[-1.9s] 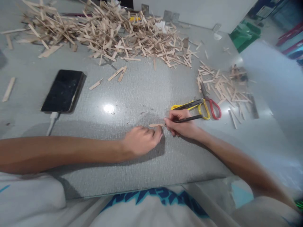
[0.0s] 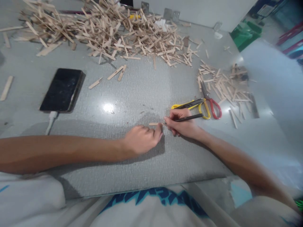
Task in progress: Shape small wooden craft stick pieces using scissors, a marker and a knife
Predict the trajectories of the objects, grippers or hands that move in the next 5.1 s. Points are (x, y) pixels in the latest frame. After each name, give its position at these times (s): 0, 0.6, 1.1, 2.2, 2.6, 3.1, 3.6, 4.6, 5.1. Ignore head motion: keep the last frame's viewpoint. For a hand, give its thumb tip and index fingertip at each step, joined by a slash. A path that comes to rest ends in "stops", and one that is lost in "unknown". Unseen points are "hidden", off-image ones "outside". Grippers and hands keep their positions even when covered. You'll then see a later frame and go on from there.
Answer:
black marker pen: (186, 119) (186, 119) (187, 118) hidden hidden (185, 147) (193, 123) (187, 126) (186, 125)
small wooden craft stick: (157, 124) (157, 124) (157, 124) (127, 65) (134, 58) stops
small wooden craft stick: hidden hidden hidden (220, 101) (221, 102) (162, 130) (160, 128) stops
left hand: (160, 133)/(160, 125) (160, 132)/(159, 125) (159, 132)/(159, 125) (116, 73)/(112, 66) (134, 79)/(126, 81) (154, 136)/(159, 129) (156, 138)/(158, 130) (160, 139)/(159, 130) (160, 140)/(158, 130)
right hand: (161, 119)/(172, 125) (161, 120)/(173, 126) (162, 120)/(175, 125) (219, 91)/(221, 95) (219, 88)/(222, 94) (171, 130)/(174, 134) (166, 120)/(173, 127) (160, 126)/(174, 132) (160, 125)/(174, 131)

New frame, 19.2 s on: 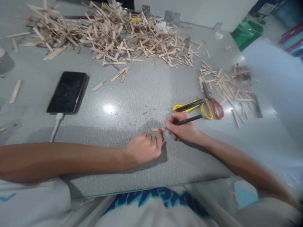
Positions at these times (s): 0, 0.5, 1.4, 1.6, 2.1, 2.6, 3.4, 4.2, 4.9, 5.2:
black marker pen: (186, 120) (185, 120) (186, 121) (188, 121) (186, 123) (186, 123) (186, 123) (184, 124) (154, 74) (154, 74)
small wooden craft stick: (160, 129) (161, 130) (161, 129) (161, 129) (161, 130) (161, 130) (161, 129) (161, 129) (169, 127) (171, 129)
left hand: (161, 139)/(160, 130) (160, 138)/(160, 130) (159, 137)/(160, 130) (159, 138)/(160, 130) (159, 138)/(159, 130) (159, 138)/(160, 130) (158, 138)/(160, 130) (159, 138)/(159, 131) (156, 134)/(160, 127) (155, 135)/(162, 128)
right hand: (161, 122)/(173, 129) (160, 122)/(174, 129) (163, 123)/(176, 129) (163, 123)/(175, 129) (161, 123)/(173, 130) (162, 123)/(174, 130) (162, 122)/(174, 129) (161, 125)/(174, 132) (199, 104)/(193, 105) (198, 99)/(192, 100)

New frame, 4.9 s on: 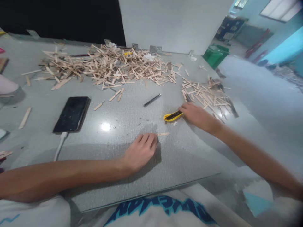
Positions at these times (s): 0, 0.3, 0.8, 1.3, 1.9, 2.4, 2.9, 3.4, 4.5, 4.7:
black marker pen: (152, 100) (152, 100) (152, 100) (152, 100) (152, 100) (152, 100) (152, 100) hidden (144, 87) (144, 87)
yellow utility knife: (174, 115) (178, 116) (189, 121) (189, 124) (189, 122) stops
small wooden craft stick: (162, 134) (164, 136) (162, 134) (156, 132) (153, 132) (139, 112) (136, 118) hidden (157, 128) (159, 126)
left hand: (151, 142)/(154, 135) (150, 143)/(156, 135) (154, 147)/(163, 137) (142, 132)/(150, 129) (141, 136)/(144, 142) (132, 112)/(132, 117) (129, 117)/(129, 121) unknown
right hand: (186, 112)/(181, 113) (183, 108)/(178, 109) (165, 127)/(170, 128) (167, 121)/(165, 123) (168, 118)/(166, 121) stops

